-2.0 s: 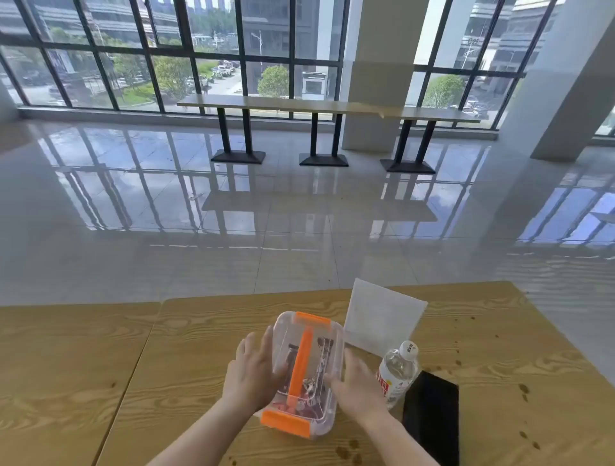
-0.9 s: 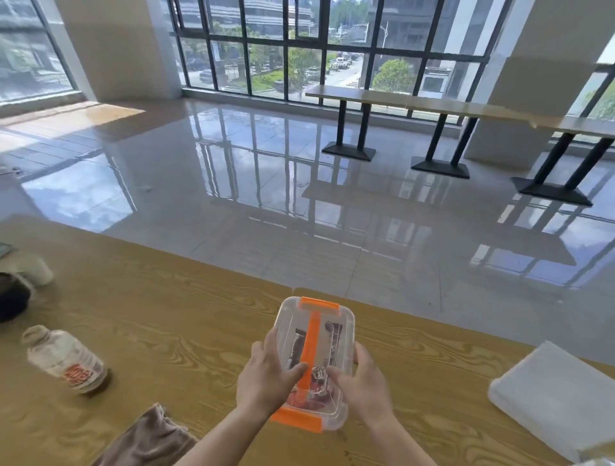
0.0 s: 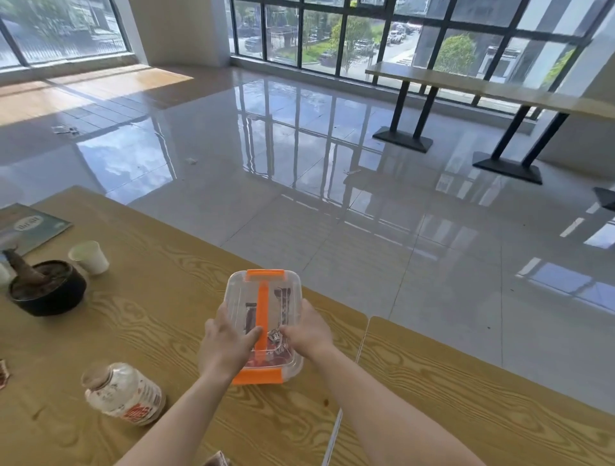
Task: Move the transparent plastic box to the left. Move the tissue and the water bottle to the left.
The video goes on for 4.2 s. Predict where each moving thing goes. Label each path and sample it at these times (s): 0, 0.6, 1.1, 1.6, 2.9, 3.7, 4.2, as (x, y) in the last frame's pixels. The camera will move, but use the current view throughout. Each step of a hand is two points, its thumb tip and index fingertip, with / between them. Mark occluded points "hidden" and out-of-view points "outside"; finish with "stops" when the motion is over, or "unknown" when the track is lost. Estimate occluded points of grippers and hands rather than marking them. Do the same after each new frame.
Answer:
white tissue pack: outside outside outside outside outside (561, 459) (342, 443)
clear water bottle with white cap: outside outside outside outside outside outside (469, 458)
left hand: (261, 326)/(227, 302) (271, 322)/(240, 288) (362, 363)/(339, 310) outside/(496, 385) outside (570, 433)/(576, 459) (308, 425)/(316, 444)
right hand: (279, 326)/(287, 308) (283, 330)/(295, 306) (373, 373)/(392, 333) outside/(580, 443) outside outside (501, 434)/(482, 400)

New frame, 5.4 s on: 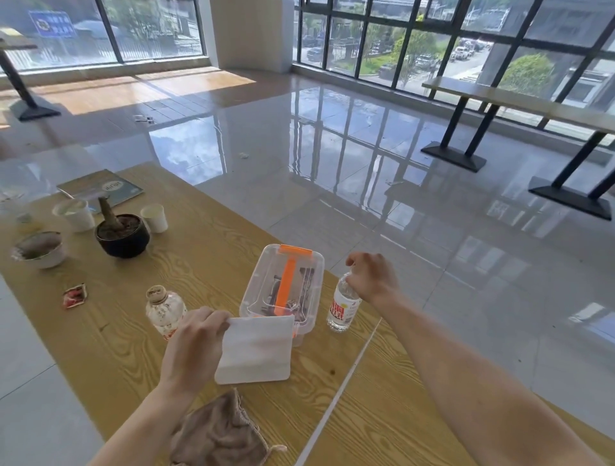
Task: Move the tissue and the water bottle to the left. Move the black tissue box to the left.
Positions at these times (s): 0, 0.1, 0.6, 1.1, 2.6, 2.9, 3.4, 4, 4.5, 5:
black tissue box: outside outside outside outside outside outside outside outside outside (350, 408)
left hand: (221, 328)/(226, 328) (221, 329)/(225, 331) (229, 332)/(226, 325) (304, 346)/(295, 318) outside outside outside outside (465, 419)/(448, 394) (346, 345)/(337, 330)
right hand: (355, 275)/(349, 263) (353, 275)/(348, 262) (346, 277)/(345, 263) (379, 314)/(385, 290) outside outside outside outside outside (354, 457)/(361, 414)

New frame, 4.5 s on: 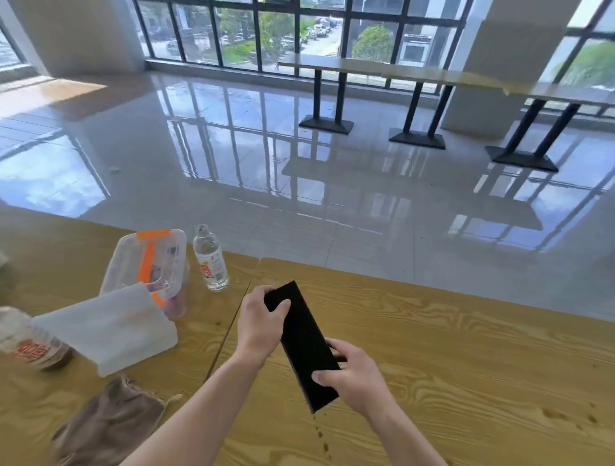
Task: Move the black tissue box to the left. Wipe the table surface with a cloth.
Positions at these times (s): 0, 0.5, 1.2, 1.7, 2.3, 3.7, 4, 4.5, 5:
black tissue box: (305, 345) (213, 332) (194, 345) (196, 331) (193, 330) stops
brown cloth: (109, 424) (109, 424) (109, 424) (109, 424) (109, 424) (102, 424) (105, 430) (129, 436) (277, 465)
left hand: (286, 299)/(276, 288) (195, 286)/(188, 278) (203, 300)/(192, 283) (197, 308)/(192, 287) (191, 317)/(187, 295) (115, 421)/(87, 410) (109, 424)/(102, 415) (143, 429)/(141, 417) outside/(282, 450)
right hand: (313, 377)/(315, 342) (207, 358)/(216, 330) (176, 361)/(197, 337) (183, 355)/(190, 340) (204, 337)/(218, 310) (125, 422)/(121, 391) (133, 423)/(122, 400) (168, 429)/(163, 423) outside/(299, 459)

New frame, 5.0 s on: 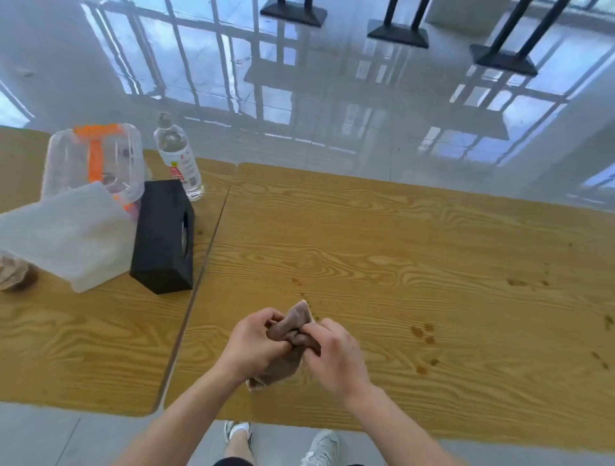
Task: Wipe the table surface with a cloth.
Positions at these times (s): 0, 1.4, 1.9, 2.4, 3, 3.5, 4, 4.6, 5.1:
brown cloth: (285, 344) (436, 374) (457, 340) (430, 330) (492, 371) (555, 377) (560, 378) (587, 395) outside
left hand: (292, 345)/(288, 332) (358, 392)/(363, 356) (396, 381)/(382, 337) (396, 380)/(381, 336) (409, 370)/(392, 332) (463, 332)/(451, 297) (500, 334)/(474, 297) (504, 333)/(484, 294) (504, 332)/(485, 294)
right hand: (311, 349)/(303, 339) (426, 384)/(443, 358) (436, 337)/(455, 315) (406, 338)/(415, 306) (468, 379)/(480, 346) (529, 371)/(549, 349) (525, 372)/(551, 349) (554, 398)/(569, 368) (594, 386)/(609, 365)

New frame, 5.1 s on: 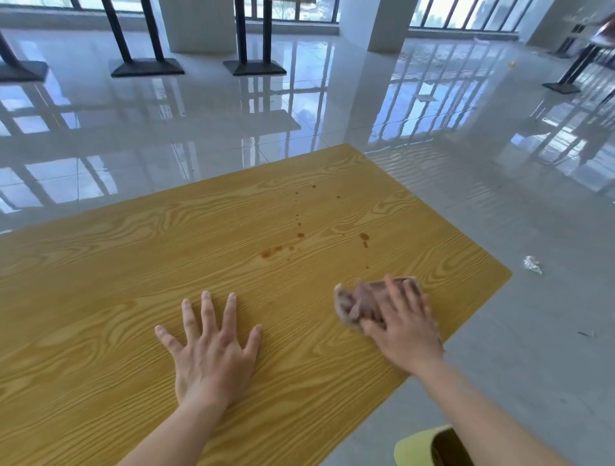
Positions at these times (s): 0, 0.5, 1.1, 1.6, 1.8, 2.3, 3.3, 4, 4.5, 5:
brown cloth: (378, 305) (355, 276) (287, 314) (353, 291) (412, 256) (408, 230) (393, 226) (367, 230) (360, 222) (349, 191)
left hand: (258, 324)/(229, 290) (247, 323)/(230, 292) (234, 319)/(230, 297) (301, 307)/(286, 283) (330, 298)/(313, 276) (325, 297)/(306, 275) (320, 296)/(301, 277) (316, 286)/(296, 271) (256, 261)/(227, 240) (256, 262)/(228, 241)
right hand: (363, 318)/(373, 283) (337, 282)/(346, 254) (260, 340)/(256, 301) (334, 309)/(336, 274) (394, 262)/(401, 237) (391, 237)/(394, 215) (377, 238)/(376, 211) (351, 238)/(348, 216) (343, 232)/(341, 210) (332, 195)/(335, 182)

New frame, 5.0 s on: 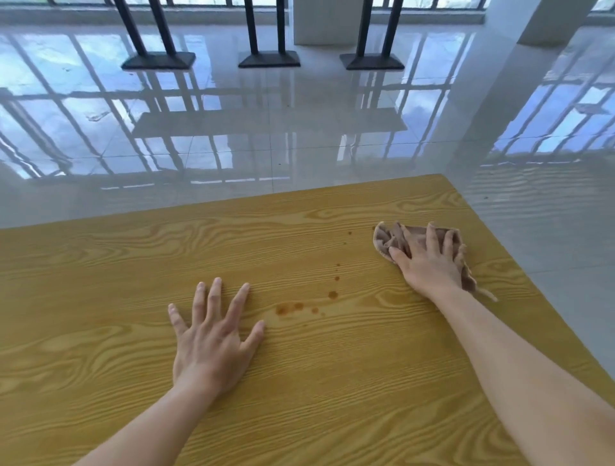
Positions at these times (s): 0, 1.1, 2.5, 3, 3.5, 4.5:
brown cloth: (419, 247) (393, 260) (370, 322) (343, 314) (376, 268) (337, 297)
left hand: (261, 321)/(244, 282) (260, 319)/(243, 283) (261, 319)/(243, 281) (259, 319)/(243, 281) (254, 320)/(242, 287) (248, 404)/(242, 349)
right hand: (393, 248)/(403, 228) (375, 267)/(377, 236) (347, 348)/(343, 304) (324, 331)/(322, 291) (351, 273)/(360, 245) (305, 306)/(317, 273)

